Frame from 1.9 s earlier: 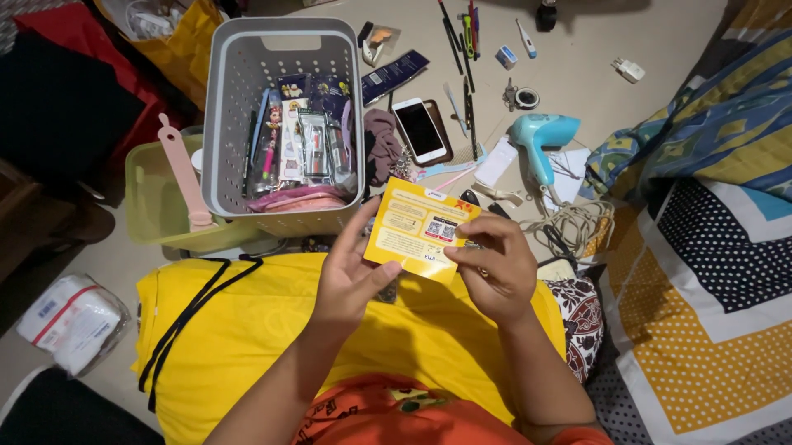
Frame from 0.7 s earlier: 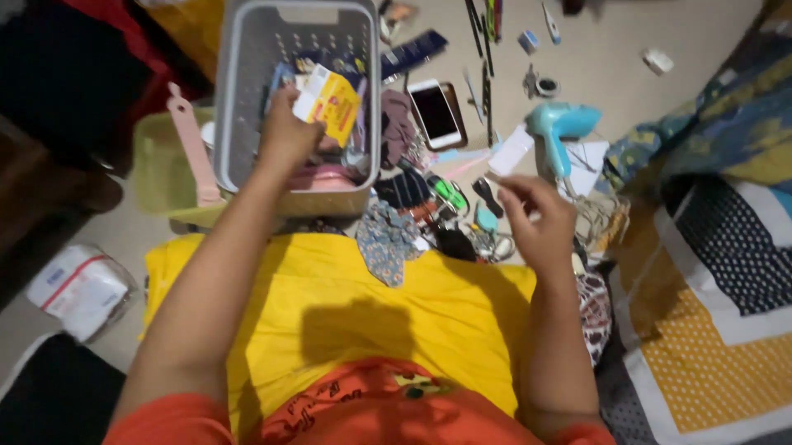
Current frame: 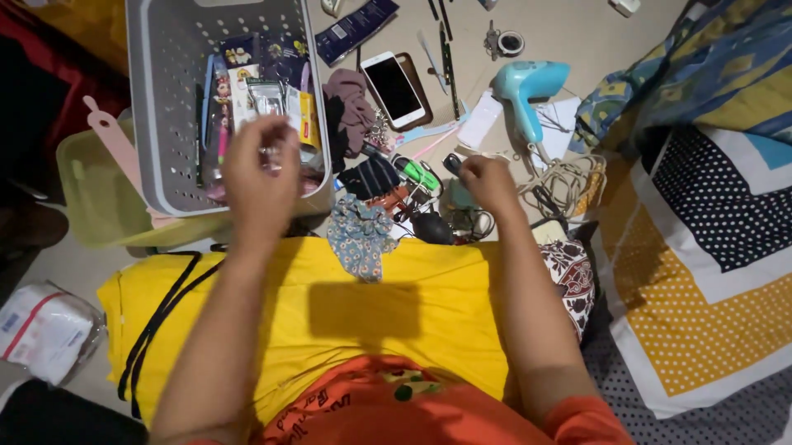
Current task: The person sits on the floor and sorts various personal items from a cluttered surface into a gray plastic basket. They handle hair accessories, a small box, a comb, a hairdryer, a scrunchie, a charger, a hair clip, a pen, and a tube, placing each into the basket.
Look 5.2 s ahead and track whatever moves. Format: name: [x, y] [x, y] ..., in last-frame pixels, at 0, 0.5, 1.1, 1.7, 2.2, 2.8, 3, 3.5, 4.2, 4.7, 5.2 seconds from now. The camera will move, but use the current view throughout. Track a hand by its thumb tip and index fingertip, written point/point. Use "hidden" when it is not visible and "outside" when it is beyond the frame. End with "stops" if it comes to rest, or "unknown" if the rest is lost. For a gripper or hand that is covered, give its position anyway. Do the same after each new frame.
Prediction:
green highlighter: [417, 173] [411, 173] [366, 209] [214, 125] [226, 144] [219, 152] stops
bundled black cable: [454, 164] [454, 164] [454, 164] [454, 164] [454, 174] [418, 168] [419, 172] [372, 198] [200, 123] [220, 158] [225, 168]
left hand: [289, 138]/[288, 120] [382, 242]/[384, 224] [378, 220]/[376, 209] [220, 139]/[186, 92] [224, 158]/[214, 126] [212, 131]/[194, 93] [257, 148]/[254, 124] [368, 210]/[368, 203] [214, 132]/[199, 125] [226, 171]/[213, 171] [226, 178]/[212, 171]
right hand: [461, 172]/[458, 168] [426, 193]/[431, 181] [389, 234]/[382, 218] [465, 180]/[472, 173] [462, 186]/[470, 182] [434, 179]/[423, 173] [429, 181]/[413, 175] [386, 214]/[376, 206] [496, 161]/[495, 154] [456, 203]/[449, 195] [455, 212]/[452, 194]

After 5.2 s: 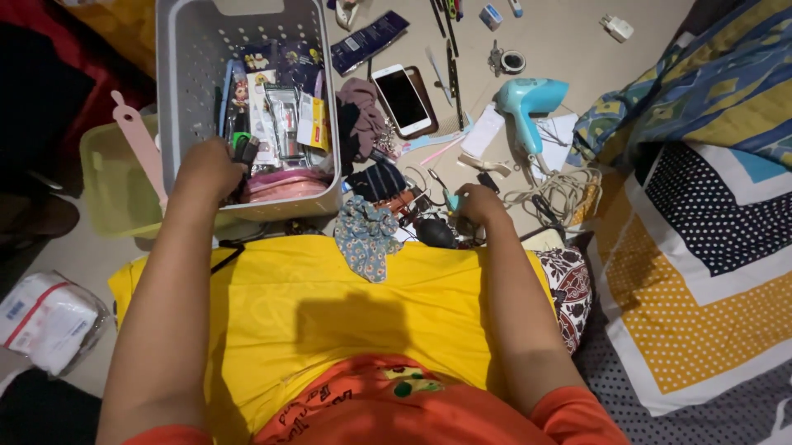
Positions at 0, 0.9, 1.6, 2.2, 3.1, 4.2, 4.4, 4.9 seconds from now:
teal round tape measure: [454, 201] [465, 173] [408, 203] [262, 129] [265, 155] stops
left hand: [244, 169]/[230, 162] [376, 204]/[384, 191] [408, 214]/[397, 193] [260, 141]/[253, 121] [252, 150]/[260, 141] [418, 163]/[422, 148] [411, 158]/[411, 147] [417, 170]/[409, 161]
right hand: [460, 214]/[457, 197] [481, 184]/[454, 162] [423, 200]/[405, 199] [431, 174]/[424, 176] [440, 167]/[436, 164] [453, 164]/[449, 161] [468, 158]/[468, 155] [469, 157]/[469, 154]

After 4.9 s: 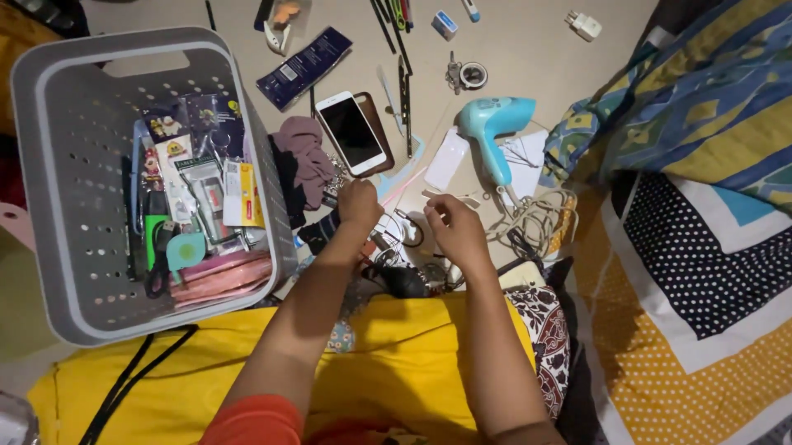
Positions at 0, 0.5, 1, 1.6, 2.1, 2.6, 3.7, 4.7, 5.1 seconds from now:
light blue comb with pink handle end: [396, 177] [426, 179] [261, 144] [172, 167] [214, 173] stops
navy striped rolled sock: [321, 230] [321, 230] [321, 230] [321, 230] [321, 230] [321, 230] [359, 239] [281, 321] [312, 360]
blue floral scrunchie: [340, 335] [340, 335] [340, 335] [340, 335] [340, 335] [340, 335] [340, 335] [318, 325] [342, 324]
left hand: [378, 205]/[368, 197] [402, 207]/[395, 198] [270, 234]/[265, 205] [166, 216]/[144, 188] [163, 228]/[146, 198] [331, 257]/[350, 248] [349, 259]/[352, 232] [289, 331]/[270, 300] [320, 378]/[313, 344]
right hand: [428, 211]/[427, 204] [433, 207]/[433, 203] [430, 213]/[432, 206] [423, 219]/[426, 213] [423, 218]/[424, 211] [432, 217]/[430, 211] [417, 217]/[417, 212] [332, 305]/[330, 295] [370, 313]/[376, 297]

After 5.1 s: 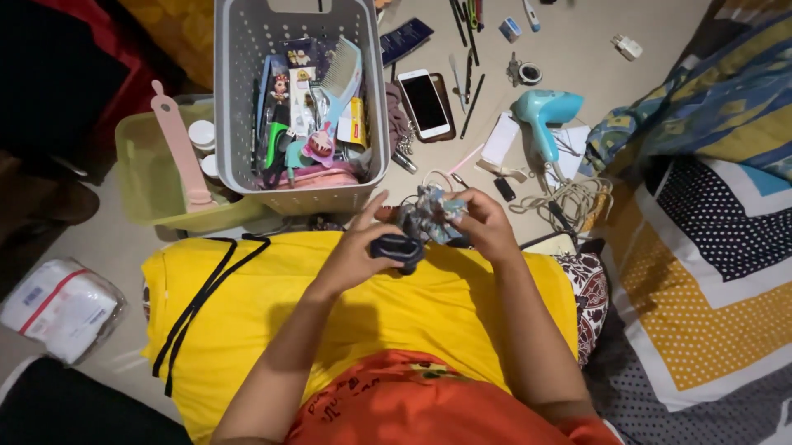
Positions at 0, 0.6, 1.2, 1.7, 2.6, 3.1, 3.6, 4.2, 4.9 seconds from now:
navy striped rolled sock: [396, 251] [421, 209] [443, 217] [436, 222] [454, 207] [447, 182] [455, 203] [469, 199] [500, 173]
blue floral scrunchie: [433, 215] [450, 184] [478, 176] [460, 188] [452, 184] [448, 176] [452, 191] [462, 182] [501, 147]
large mauve scrunchie: [397, 115] [397, 115] [397, 115] [397, 115] [397, 115] [397, 115] [397, 115] [397, 115] [383, 105]
left hand: [402, 266]/[400, 236] [432, 220]/[412, 196] [444, 215]/[427, 197] [436, 215]/[423, 195] [433, 218]/[428, 188] [421, 189]/[405, 163] [438, 211]/[424, 180] [451, 214]/[437, 176] [385, 146]/[385, 140]
right hand: [450, 218]/[454, 209] [479, 204]/[480, 195] [490, 189]/[484, 185] [454, 213]/[454, 185] [442, 233]/[457, 179] [451, 213]/[460, 179] [448, 246]/[457, 175] [443, 225]/[456, 183] [465, 193]/[497, 164]

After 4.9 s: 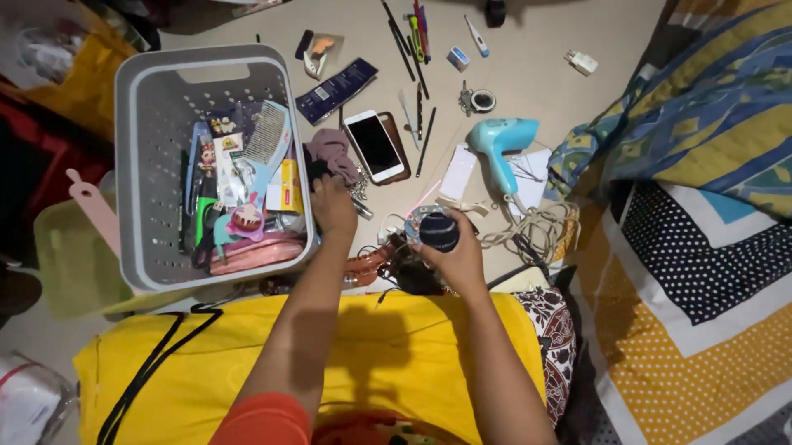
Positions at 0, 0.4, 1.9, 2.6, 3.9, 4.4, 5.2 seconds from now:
navy striped rolled sock: [438, 231] [440, 227] [437, 227] hidden hidden [177, 112] [205, 115]
blue floral scrunchie: [417, 222] [418, 220] [414, 224] hidden [352, 266] hidden hidden
large mauve scrunchie: [332, 152] [341, 163] [388, 237] [393, 258] [389, 265] [199, 112] [209, 116]
left hand: [341, 191]/[340, 185] [347, 197]/[348, 190] [387, 241]/[379, 219] [379, 281]/[420, 262] [373, 287]/[377, 232] [198, 134]/[169, 78] [245, 147]/[237, 98]
right hand: [412, 248]/[445, 211] [413, 244]/[446, 207] [417, 245]/[428, 218] [397, 274]/[401, 251] [400, 267]/[416, 229] [424, 236]/[427, 225] [423, 234]/[424, 226]

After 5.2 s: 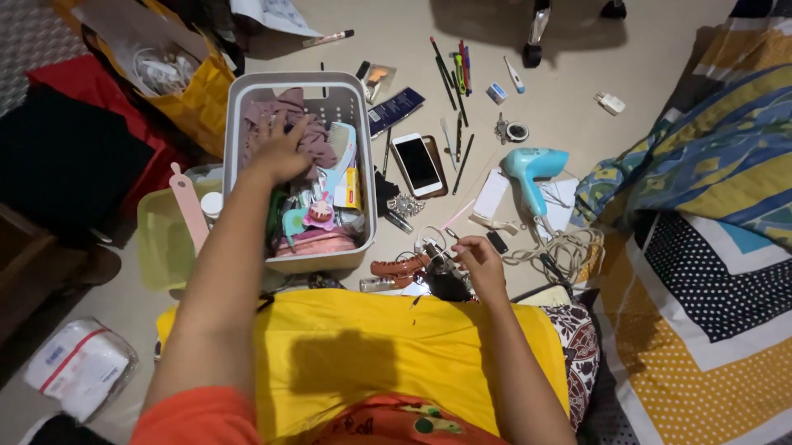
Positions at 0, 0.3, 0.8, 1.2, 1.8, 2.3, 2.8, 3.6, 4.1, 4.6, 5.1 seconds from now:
large mauve scrunchie: [287, 130] [285, 132] [283, 131] [285, 156] stops
brown claw hair clip: [400, 267] [400, 267] [400, 267] [400, 267] [389, 273] [438, 243] [477, 240] [445, 250] stops
small glass vial with gold cap: [377, 284] [377, 284] [377, 284] [377, 284] [383, 284] [393, 283] [388, 273] [385, 266] [373, 275] stops
black air blower with red nozzle: [447, 286] [447, 286] [447, 286] [447, 286] [447, 286] [447, 286] [447, 286] [445, 288] [458, 265] [357, 221] [314, 209]
left hand: [313, 158]/[310, 117] [308, 153]/[302, 121] [303, 161]/[297, 121] [357, 242]/[374, 219] [373, 289]/[386, 273] [387, 288]/[391, 280] [384, 283]/[387, 265] [386, 282]/[387, 266] [424, 289]/[424, 264] [374, 251]/[348, 201] [327, 229]/[299, 203]
right hand: [459, 246]/[460, 240] [458, 248]/[458, 242] [464, 251]/[460, 249] [474, 251]/[471, 250] [402, 283]/[401, 279] [468, 254]/[469, 251] [490, 250]/[495, 251] [444, 301]/[445, 275] [461, 278]/[467, 245] [447, 249]/[440, 250] [418, 283]/[417, 274]

